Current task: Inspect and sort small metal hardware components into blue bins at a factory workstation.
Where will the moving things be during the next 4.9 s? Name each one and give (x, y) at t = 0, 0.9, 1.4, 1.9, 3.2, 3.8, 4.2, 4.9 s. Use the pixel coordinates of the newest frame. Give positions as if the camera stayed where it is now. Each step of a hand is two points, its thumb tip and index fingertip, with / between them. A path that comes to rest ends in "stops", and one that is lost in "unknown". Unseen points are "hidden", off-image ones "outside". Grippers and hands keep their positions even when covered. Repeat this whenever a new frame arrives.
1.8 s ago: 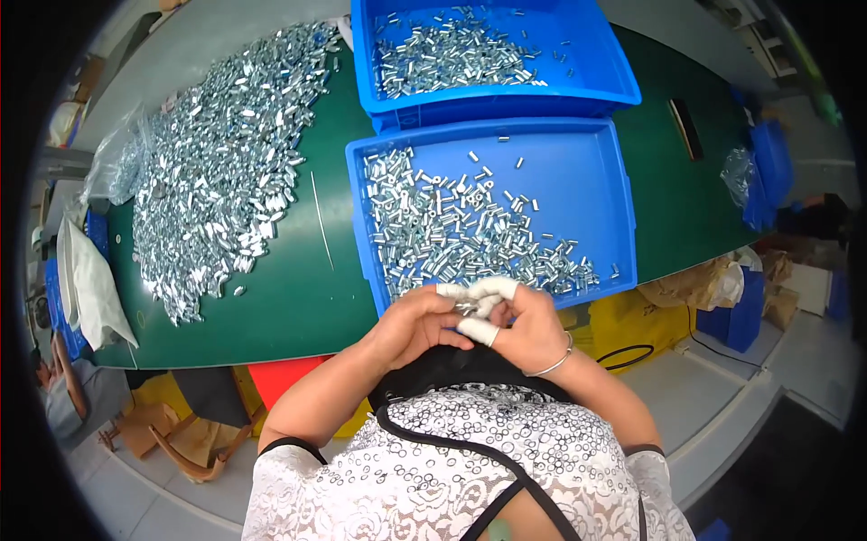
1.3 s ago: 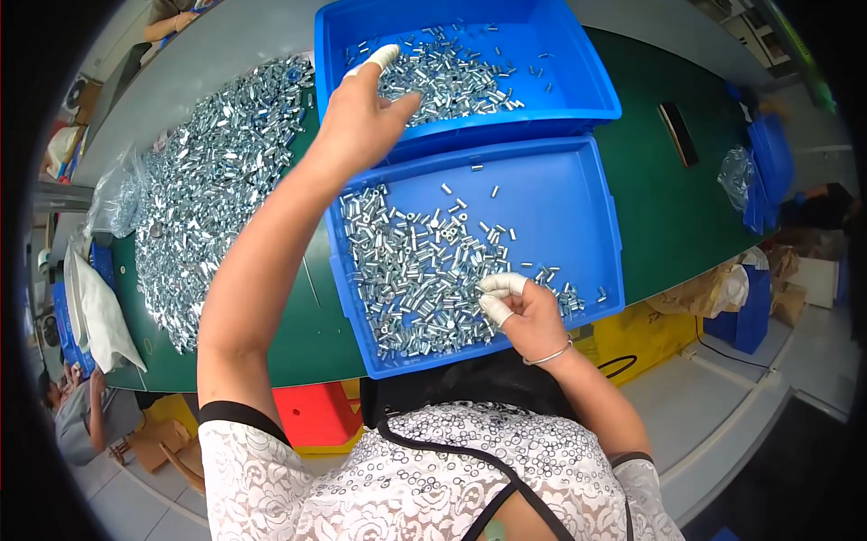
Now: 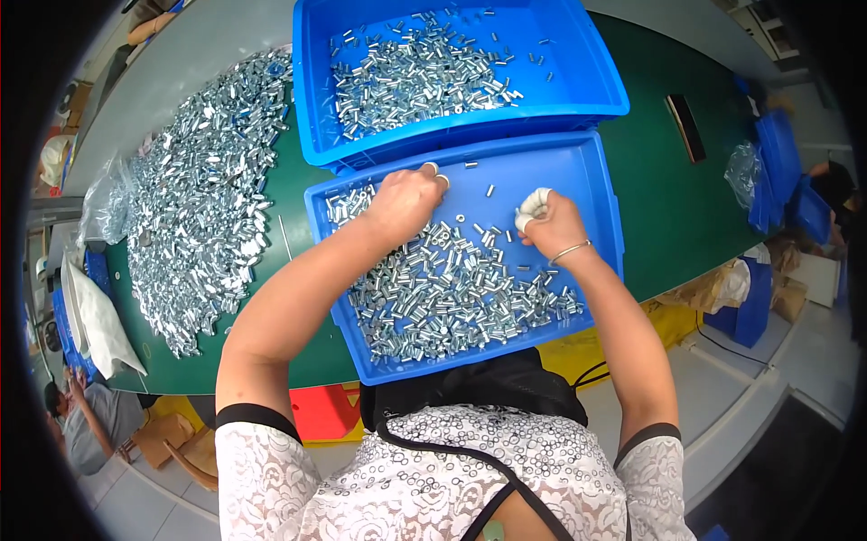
deep blue plastic bin: (454, 76) (454, 76) (454, 76) (454, 76) (461, 46) (483, 21) (497, 32) (502, 27)
bunch of small metal sleeves: hidden hidden (524, 240) (507, 342) hidden hidden hidden hidden
left hand: (436, 198)/(436, 194) (464, 179)/(464, 177) (466, 179)/(464, 180) (498, 350)/(502, 338) (335, 55)/(331, 62) (346, 36)/(351, 24) stops
right hand: (516, 219)/(517, 216) (500, 189)/(507, 186) (514, 249)/(515, 239) (514, 356)/(519, 334) (610, 87)/(640, 81) (633, 74)/(637, 63) (643, 93)/(647, 82) (638, 89)/(643, 80)

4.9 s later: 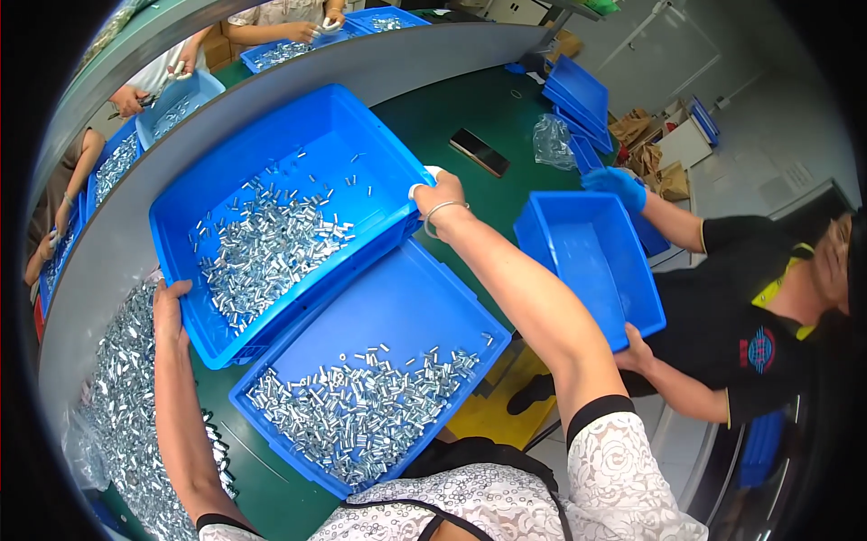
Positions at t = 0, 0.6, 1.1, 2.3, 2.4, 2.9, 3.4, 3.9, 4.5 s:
deep blue plastic bin: (287, 223) (273, 231) (307, 241) (614, 133) (612, 135) (624, 151) stops
left hand: (187, 282)/(184, 268) (182, 293)/(181, 280) (172, 268)/(171, 240) (507, 156)/(502, 146) (497, 155)/(490, 144) (458, 230)/(432, 209) (328, 420)/(319, 407) (300, 424)/(290, 410) (323, 281)/(280, 273)
right hand: (414, 190)/(417, 175) (397, 190)/(401, 175) (457, 226)/(458, 206) (603, 281)/(601, 272) (589, 289)/(586, 281) (530, 322)/(522, 319) (458, 367)/(447, 361) (426, 369)/(424, 348) (488, 249)/(476, 254)

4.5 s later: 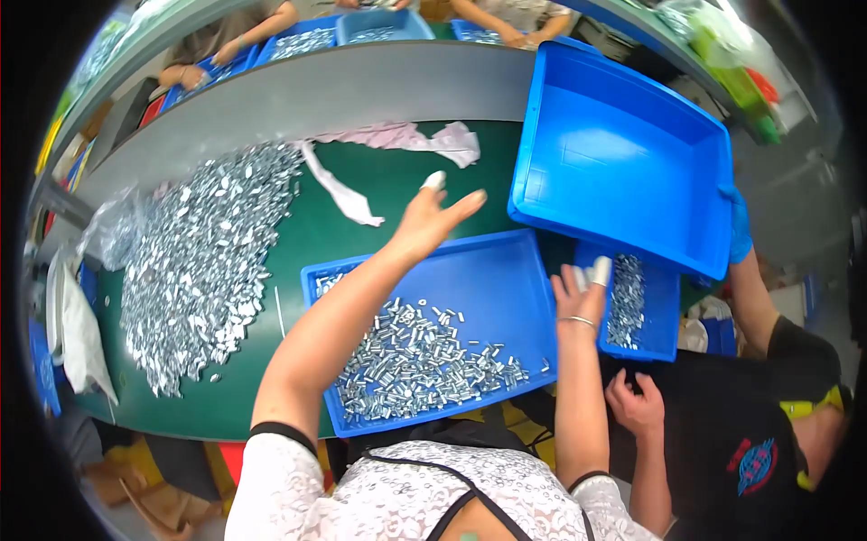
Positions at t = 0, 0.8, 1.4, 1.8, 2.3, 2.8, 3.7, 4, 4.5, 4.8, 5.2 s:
deep blue plastic bin: (623, 162) (422, 176) (471, 225) stops
bunch of small metal sleeves: hidden hidden hidden (413, 323) (410, 354) (458, 353) (467, 376) (454, 395) (443, 398) (448, 390) hidden
left hand: (479, 199)/(438, 180) (318, 215)/(313, 203) (355, 252)/(354, 238) (406, 332)/(399, 326) (399, 360)/(402, 352) (446, 358)/(452, 348) (459, 384)/(461, 358) (443, 402)/(446, 370) (433, 403)/(434, 371) (449, 394)/(466, 381) (451, 253)/(456, 241)
right hand: (602, 262)/(587, 266) (452, 234)/(450, 236) (424, 330)/(422, 317) (420, 329)/(421, 319) (411, 365)/(414, 354) (457, 364)/(461, 355) (475, 388)/(479, 374) (460, 407)/(464, 391) (449, 410)/(447, 389) (454, 399)/(453, 381) (502, 348)/(501, 335)

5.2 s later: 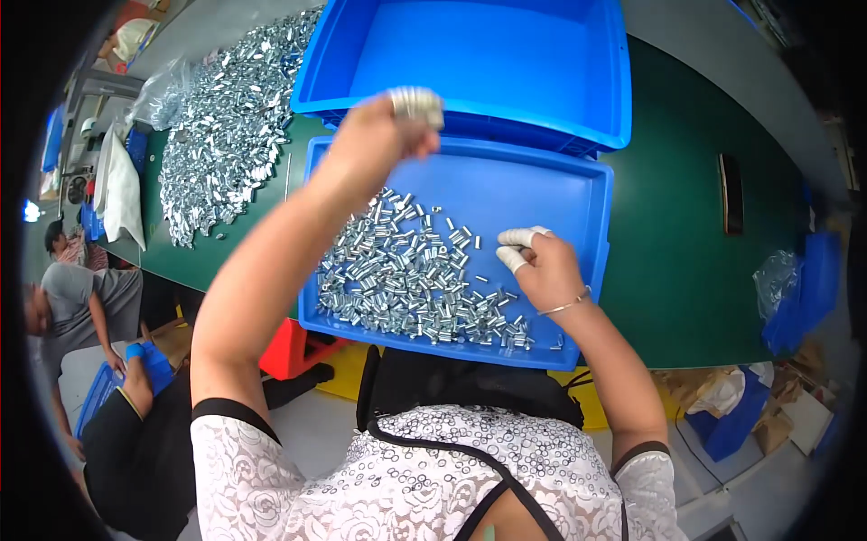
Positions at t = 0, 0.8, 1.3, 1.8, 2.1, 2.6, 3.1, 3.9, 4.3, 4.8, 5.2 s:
bunch of small metal sleeves: hidden hidden hidden (372, 326) (339, 347) (331, 347) (366, 326) (415, 150) hidden hidden hidden
left hand: (429, 123)/(439, 110) (497, 267)/(484, 259) (490, 283)/(485, 285) (371, 337)/(374, 324) (333, 355)/(335, 348) (323, 352)/(317, 340) (359, 307)/(367, 325) (409, 139)/(415, 151) (412, 173)/(406, 157) (423, 219)/(416, 213) (389, 241)/(386, 232)
right hand: (502, 252)/(502, 235) (515, 260)/(520, 259) (501, 267)/(497, 267) (385, 331)/(382, 316) (350, 351)/(346, 337) (335, 352)/(335, 337) (372, 316)/(370, 323) (420, 152)/(416, 137) (452, 186)/(450, 173) (450, 216)/(451, 211) (421, 235)/(421, 221)

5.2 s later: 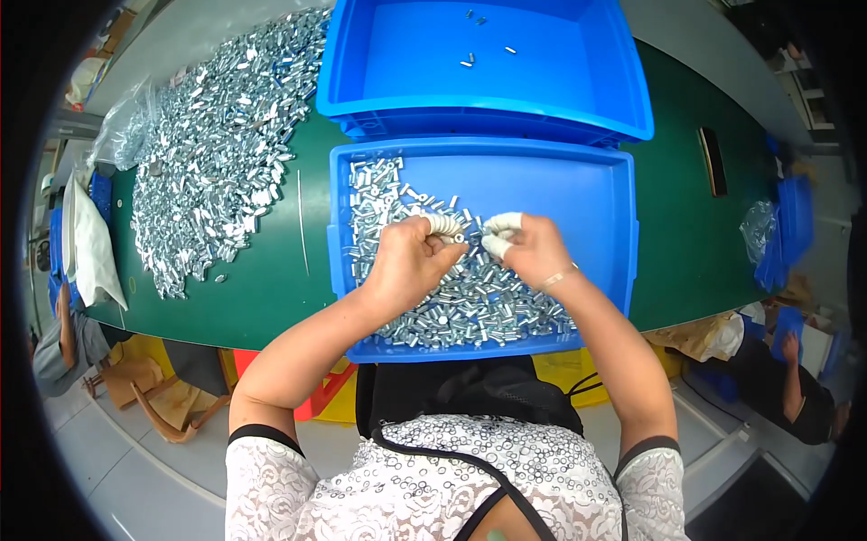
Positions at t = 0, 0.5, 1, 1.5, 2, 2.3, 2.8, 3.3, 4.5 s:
bunch of small metal sleeves: (457, 238) (414, 293) (404, 297) (469, 314) hidden hidden hidden hidden hidden
bunch of small metal sleeves: hidden hidden hidden hidden hidden hidden hidden (462, 214) (492, 238)
left hand: (456, 250)/(453, 239) (400, 303)/(402, 288) (410, 311)/(419, 296) (471, 323)/(483, 310) (497, 107)/(490, 87) (472, 130)/(465, 118) (451, 232)/(436, 227) (442, 213)/(433, 209) (480, 252)/(478, 241)
right hand: (487, 247)/(486, 231) (420, 311)/(414, 288) (431, 320)/(426, 331) (513, 287)/(478, 352) (548, 108)/(505, 147) (504, 242)/(504, 231) (482, 225)/(490, 225) (472, 215)/(478, 214) (507, 246)/(508, 239)

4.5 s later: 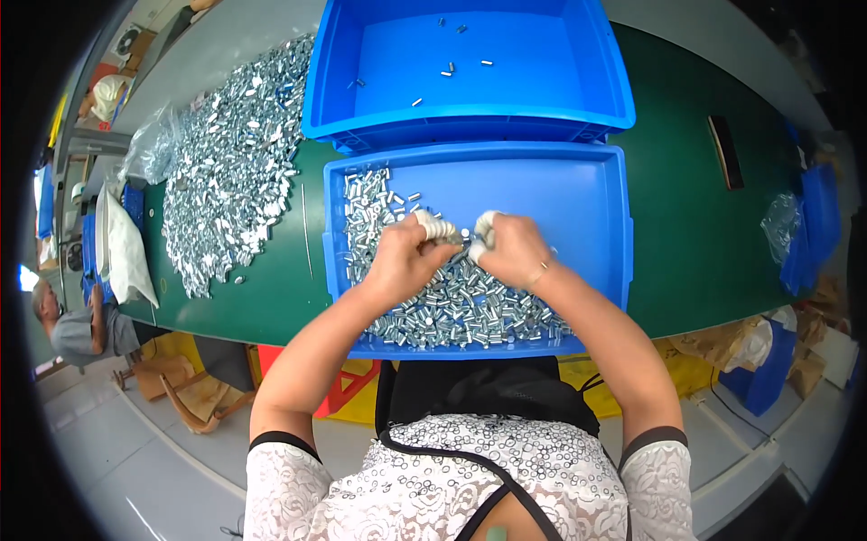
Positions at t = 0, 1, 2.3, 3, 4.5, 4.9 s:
bunch of small metal sleeves: (465, 239) (393, 314) hidden hidden hidden hidden
bunch of small metal sleeves: hidden hidden hidden hidden (496, 334) (518, 356)
left hand: (450, 253)/(449, 242) (385, 321)/(391, 314) (416, 157)/(433, 152) (424, 234)/(414, 223) (490, 348)/(495, 334) (509, 369)/(514, 357)
right hand: (481, 247)/(484, 240) (401, 325)/(401, 311) (505, 312)/(503, 295) (444, 225)/(440, 213) (506, 339)/(505, 319) (524, 363)/(527, 342)

